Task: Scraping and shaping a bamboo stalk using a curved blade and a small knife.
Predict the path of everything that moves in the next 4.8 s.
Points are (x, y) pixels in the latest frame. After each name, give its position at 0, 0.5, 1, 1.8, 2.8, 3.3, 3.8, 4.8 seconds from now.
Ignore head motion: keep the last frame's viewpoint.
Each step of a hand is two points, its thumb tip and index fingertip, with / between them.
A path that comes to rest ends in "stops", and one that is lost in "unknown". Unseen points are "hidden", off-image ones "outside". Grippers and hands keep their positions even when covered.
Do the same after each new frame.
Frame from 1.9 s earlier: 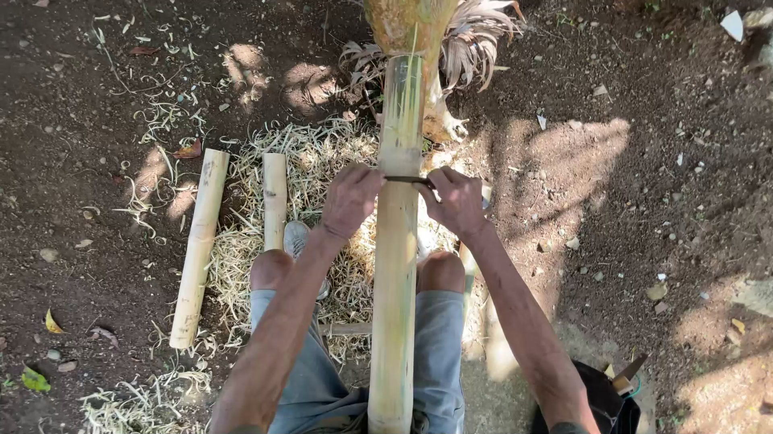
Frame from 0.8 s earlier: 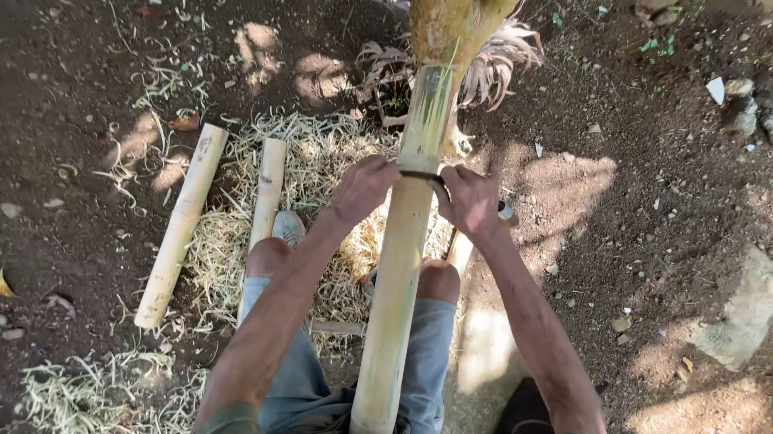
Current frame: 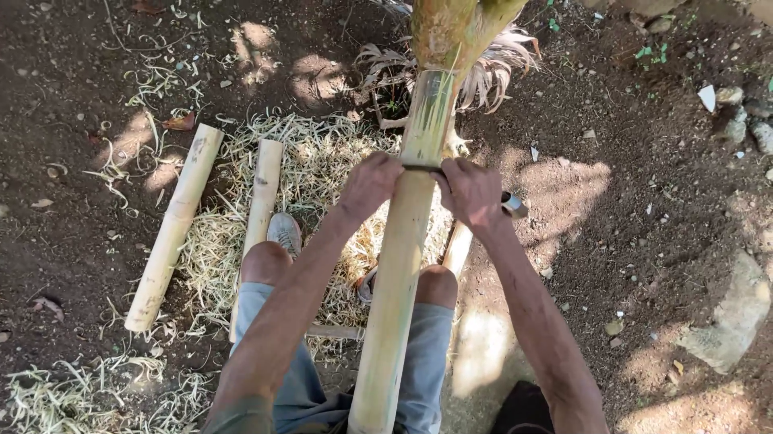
curved dark blade with handle: (429, 170) (420, 176) (431, 182) (452, 197) (444, 242) (439, 269) (445, 225) (425, 206)
left hand: (396, 167)/(395, 166) (389, 178)/(388, 174) (395, 173)/(394, 179) (404, 284)/(393, 257) (421, 348)/(396, 321) (417, 272)/(429, 258) (424, 211)/(425, 225) (366, 150)/(371, 163)
right hand: (434, 170)/(448, 176) (421, 177)/(437, 178) (439, 185)/(452, 192) (457, 207)/(463, 215) (448, 250)/(459, 255) (437, 269)/(450, 272) (453, 234)/(456, 230) (491, 181)/(488, 178)

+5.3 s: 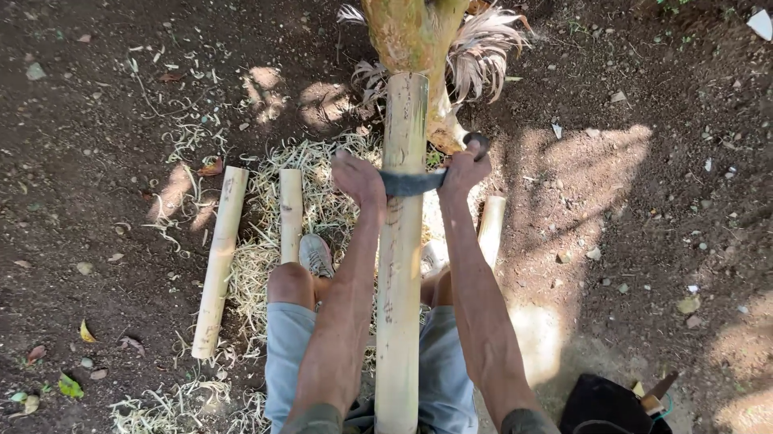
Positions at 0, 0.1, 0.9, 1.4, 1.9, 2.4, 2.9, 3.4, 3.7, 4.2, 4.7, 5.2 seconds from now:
curved dark blade with handle: (414, 183) (414, 174) (418, 164) (415, 176) (416, 170) (414, 193) (420, 197) (423, 211) (419, 173) (427, 200) (426, 195) (427, 206)
left hand: (337, 149)/(357, 164) (342, 134)/(356, 149) (349, 131)/(363, 140) (349, 146)/(362, 153) (346, 136)/(361, 147) (350, 168)/(359, 167) (351, 166)/(364, 173) (351, 177)/(365, 185) (351, 145)/(365, 156) (362, 177)/(373, 181) (360, 162)/(374, 173) (360, 168)/(373, 179)
right hand: (472, 143)/(467, 142) (471, 139)/(464, 140) (478, 125)/(475, 130) (476, 131)/(474, 131) (474, 132)/(469, 129) (474, 150)/(469, 147) (484, 154)/(481, 148) (488, 163)/(484, 161) (484, 124)/(482, 128) (493, 150)/(488, 150) (493, 147)/(481, 150) (491, 163)/(488, 163)

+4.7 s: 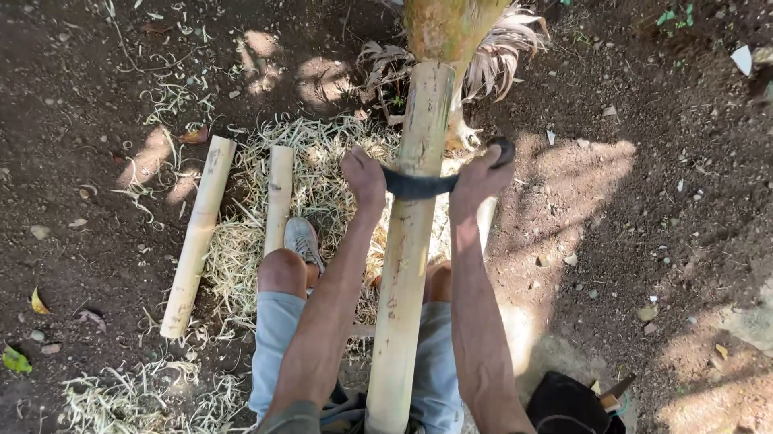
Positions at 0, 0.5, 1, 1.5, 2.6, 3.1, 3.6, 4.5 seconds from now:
curved dark blade with handle: (423, 187) (422, 198) (422, 197) (423, 153) (429, 142) (425, 170) (424, 172) (427, 177)
left hand: (357, 145)/(370, 159) (355, 151)/(368, 165) (356, 158)/(368, 169) (356, 119)/(368, 130) (365, 103)/(376, 112) (360, 125)/(370, 137) (355, 130)/(368, 143) (355, 144)/(368, 149)
right hand: (497, 146)/(483, 147) (492, 163)/(488, 161) (496, 158)/(491, 157) (494, 119)/(491, 120) (498, 106)/(491, 109) (487, 139)/(482, 143) (490, 137)/(486, 137) (498, 136)/(494, 133)

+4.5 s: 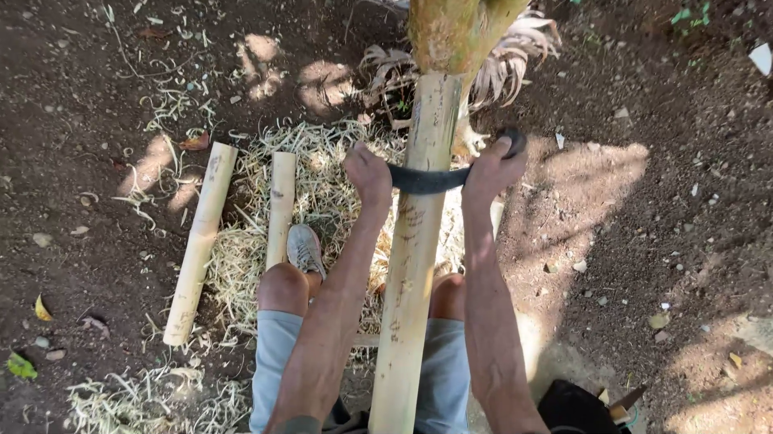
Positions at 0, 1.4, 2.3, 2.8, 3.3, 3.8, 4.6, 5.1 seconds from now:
long thick bamboo stalk: (413, 257) (413, 257) (413, 257) (413, 257) (413, 257) (413, 257) (413, 257) (417, 280)
curved dark blade with handle: (431, 181) (425, 154) (421, 171) (421, 176) (423, 155) (416, 148) (435, 167) (444, 264)
left hand: (358, 147)/(371, 152) (356, 128)/(365, 132) (351, 133)/(363, 140) (348, 127)/(355, 127) (352, 113)/(366, 121) (348, 127)/(358, 134) (363, 112)/(376, 123) (407, 341)/(393, 303)
right hand: (504, 140)/(500, 136) (497, 103)/(498, 106) (490, 129)/(487, 129) (489, 139)/(487, 134) (490, 118)/(486, 115) (489, 89)/(497, 95) (502, 134)/(496, 128) (502, 245)/(494, 248)

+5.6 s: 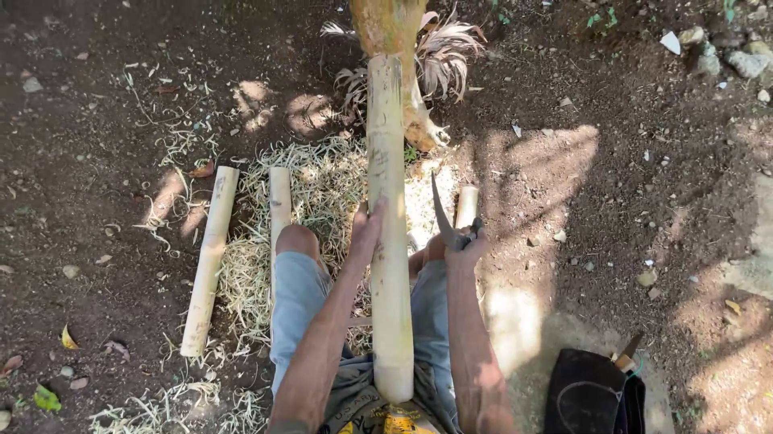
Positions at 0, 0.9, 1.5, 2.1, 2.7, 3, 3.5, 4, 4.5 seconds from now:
long thick bamboo stalk: (388, 229) (393, 236) (394, 231) (389, 198) stops
curved dark blade with handle: (446, 227) (433, 243) (415, 223) (390, 165) (391, 165) (386, 141) (389, 150) (387, 157) (384, 150)
left hand: (382, 200)/(382, 201) (413, 275)/(392, 274) (380, 241)/(377, 244) (331, 131)/(341, 143) (332, 125)/(345, 136) (333, 122)/(341, 130) (334, 114)/(346, 121) (332, 122)/(343, 133) (328, 115)/(342, 126)
right hand: (482, 227)/(476, 224) (479, 232)/(471, 231) (468, 206)/(460, 200) (441, 134)/(442, 138) (439, 136)/(439, 139) (436, 118)/(437, 122) (436, 119)/(436, 124) (435, 132)/(430, 135) (432, 125)/(428, 127)

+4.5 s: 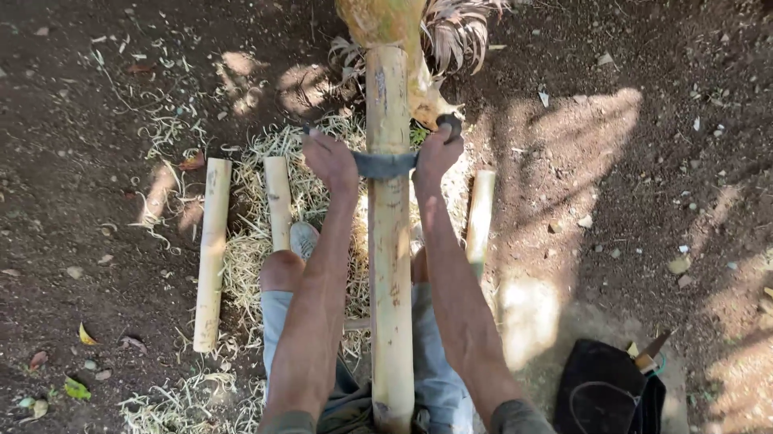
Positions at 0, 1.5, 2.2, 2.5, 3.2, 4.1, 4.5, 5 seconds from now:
curved dark blade with handle: (386, 165) (389, 171) (390, 176) (389, 166) (390, 151) (394, 193) (391, 177) (391, 179)
left hand: (315, 130)/(333, 140) (316, 147)/(333, 152) (319, 152)/(335, 159) (326, 149)/(338, 152) (316, 128)/(331, 137) (326, 167)/(340, 174) (328, 152)/(340, 159) (325, 149)/(339, 158)
right hand: (446, 128)/(441, 129) (450, 118)/(453, 118) (449, 126)/(448, 129) (447, 113)/(448, 112) (447, 100)/(451, 102) (451, 144)/(455, 139) (450, 130)/(459, 128) (448, 130)/(455, 121)

